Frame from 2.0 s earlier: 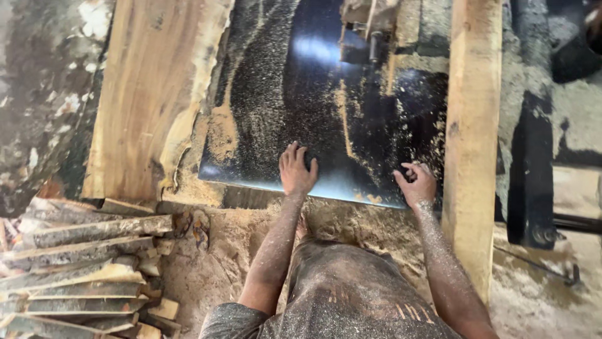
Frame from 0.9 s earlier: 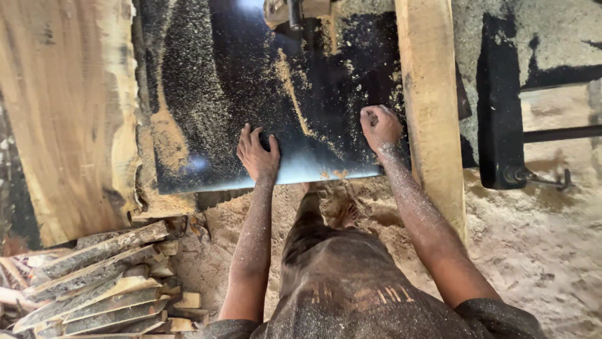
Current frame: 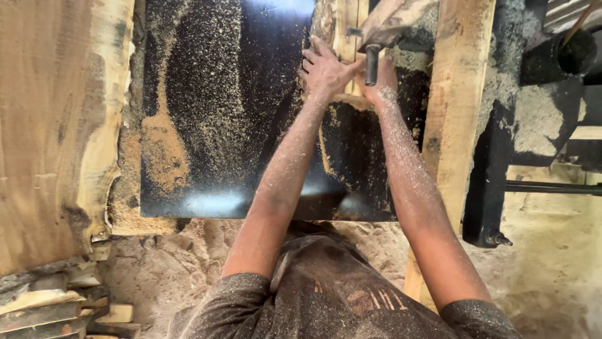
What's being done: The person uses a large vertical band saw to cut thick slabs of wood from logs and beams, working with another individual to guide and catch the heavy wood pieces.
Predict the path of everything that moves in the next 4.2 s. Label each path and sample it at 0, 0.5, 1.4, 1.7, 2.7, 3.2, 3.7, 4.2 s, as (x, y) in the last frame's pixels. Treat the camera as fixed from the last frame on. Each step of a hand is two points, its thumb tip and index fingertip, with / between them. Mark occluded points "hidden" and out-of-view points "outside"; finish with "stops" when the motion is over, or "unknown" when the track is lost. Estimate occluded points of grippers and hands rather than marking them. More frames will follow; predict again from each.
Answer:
squared pale wooden beam: (374, 42) (371, 54) (368, 79) (365, 95) (361, 110) (361, 103) (360, 130) (358, 148)
narrow bark-edged offcut: (334, 38) (335, 47) (336, 66) (334, 82) (329, 101) (330, 88) (331, 117) (324, 144)
left hand: (367, 62)/(311, 36) (355, 83)/(313, 47) (347, 105)/(314, 66) (344, 112)/(312, 76) (352, 129)/(305, 96) (343, 118)/(302, 98) (343, 124)/(301, 105) (342, 181)/(297, 158)
right hand: (354, 68)/(377, 61) (344, 77)/(377, 75) (340, 101)/(380, 90) (342, 108)/(381, 93) (339, 134)/(378, 120) (340, 124)/(375, 114) (344, 129)/(371, 117) (341, 186)/(375, 172)

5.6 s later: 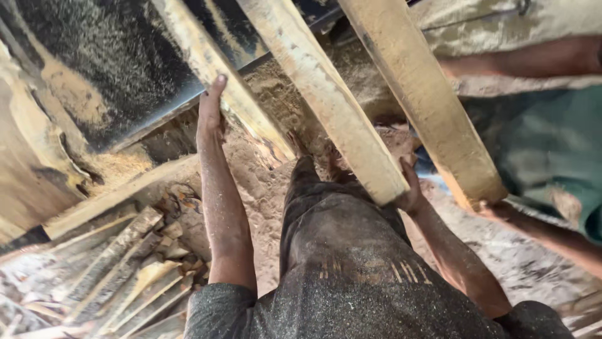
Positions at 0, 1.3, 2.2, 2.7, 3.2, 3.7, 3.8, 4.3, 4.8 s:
squared pale wooden beam: (315, 85) hidden (341, 99) (387, 71) (425, 16) (421, 47) (288, 14) stops
narrow bark-edged offcut: (218, 75) outside hidden hidden hidden hidden hidden hidden hidden
wide live-edge wood slab: (33, 160) (33, 160) (33, 160) (33, 160) (33, 160) (33, 160) (33, 160) (33, 160) (97, 71)
left hand: (221, 82)/(207, 91) outside (330, 104)/(295, 85) (385, 97)/(350, 60) outside (374, 86)/(367, 58) (359, 109)/(352, 82) (182, 170)/(180, 165) (107, 185)/(89, 182)
right hand: (399, 175)/(386, 160) (304, 168)/(295, 169) (417, 203)/(412, 193) (430, 200)/(418, 194) (447, 142)/(433, 134) (428, 151)/(408, 144) (394, 150)/(381, 149) (298, 130)/(298, 122) (239, 60)/(247, 59)

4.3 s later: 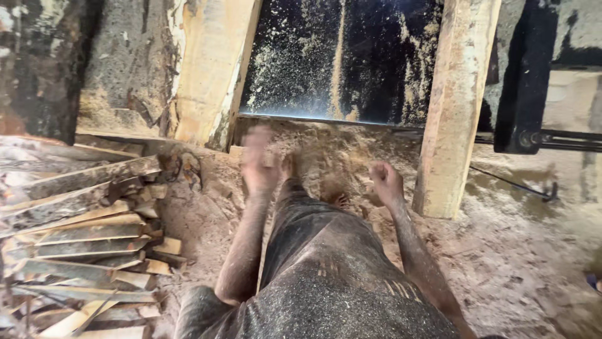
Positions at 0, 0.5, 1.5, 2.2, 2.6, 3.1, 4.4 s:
wide live-edge wood slab: (214, 71) (236, 42) outside outside stops
flat dark metal bar: (493, 64) hidden hidden (505, 99) (542, 52) outside (510, 49)
left hand: (278, 148)/(279, 143) (212, 128)/(195, 119) outside (332, 117)/(332, 108) (265, 107)/(263, 99) (246, 85)/(241, 79) (251, 82)/(243, 73)
right hand: (372, 171)/(374, 165) (363, 92)/(366, 95) (379, 110)/(384, 112) (491, 113)/(504, 111) (512, 93)/(525, 92) (354, 5)/outside (485, 85)/(508, 66)

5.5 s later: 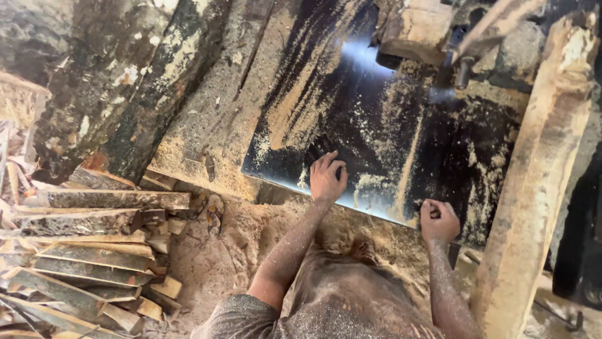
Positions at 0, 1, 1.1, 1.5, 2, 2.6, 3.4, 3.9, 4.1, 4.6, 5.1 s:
wide live-edge wood slab: (416, 28) (416, 28) (416, 28) (416, 28) (416, 28) (415, 9) (434, 42) (436, 66) (430, 63) (438, 63) (449, 71)
left hand: (342, 169)/(342, 166) (338, 160)/(334, 154) (338, 163)/(334, 157) (341, 162)/(337, 156) (355, 136)/(343, 123) (401, 58)/(355, 49) (405, 89)/(363, 72) (406, 107)/(367, 86) (405, 106)/(365, 87) (401, 112)/(360, 91) (407, 119)/(367, 96)
right hand: (426, 202)/(430, 203) (429, 200)/(430, 200) (428, 202)/(429, 202) (434, 196)/(437, 195) (438, 192)/(441, 193) (417, 95)/(434, 95) (401, 100)/(435, 99) (409, 114)/(437, 113) (406, 115)/(436, 114) (408, 120)/(431, 115) (416, 126)/(438, 119)

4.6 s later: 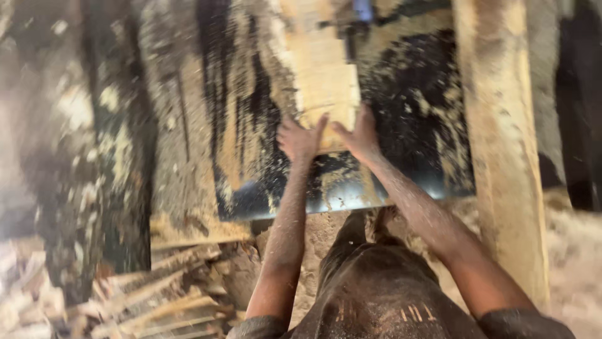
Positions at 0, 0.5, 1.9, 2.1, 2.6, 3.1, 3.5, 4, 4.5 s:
wide live-edge wood slab: (315, 71) (342, 68) (362, 70) (358, 74) (361, 77) (357, 82) (360, 89) (356, 90) (352, 130)
left hand: (325, 118)/(282, 117) (333, 123)/(289, 119) (335, 134)/(292, 128) (335, 138)/(291, 132) (338, 151)/(294, 143) (334, 154)/(293, 145) (335, 153)/(295, 143) (335, 162)/(296, 154) (342, 206)/(305, 190)
right hand: (333, 124)/(357, 101) (346, 123)/(369, 100) (346, 133)/(368, 113) (347, 137)/(368, 117) (351, 151)/(372, 131) (354, 156)/(356, 165) (352, 156)/(350, 169) (354, 163)/(356, 166) (362, 211)/(367, 213)

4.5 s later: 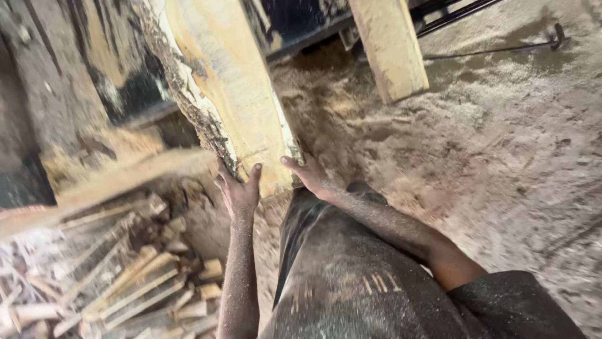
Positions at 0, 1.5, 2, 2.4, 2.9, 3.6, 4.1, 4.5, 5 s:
wide live-edge wood slab: (226, 89) outside outside stops
thin pale wood strip: hidden outside outside (236, 44) (218, 163) hidden hidden hidden hidden
left hand: (260, 162)/(213, 155) (184, 38)/outside (211, 77)/(204, 72) (260, 76)/(261, 71) (202, 180)/(205, 157) (218, 181)/(212, 176) (131, 42)/(122, 40) (111, 26)/(123, 44) (125, 43)/(137, 62)
right hand: (284, 157)/(291, 151) (229, 9)/outside (268, 62)/(264, 25) (287, 136)/(279, 119) (298, 143)/(298, 134) (292, 134)/(294, 123) (258, 66)/(257, 59) (219, 13)/outside (173, 0)/outside

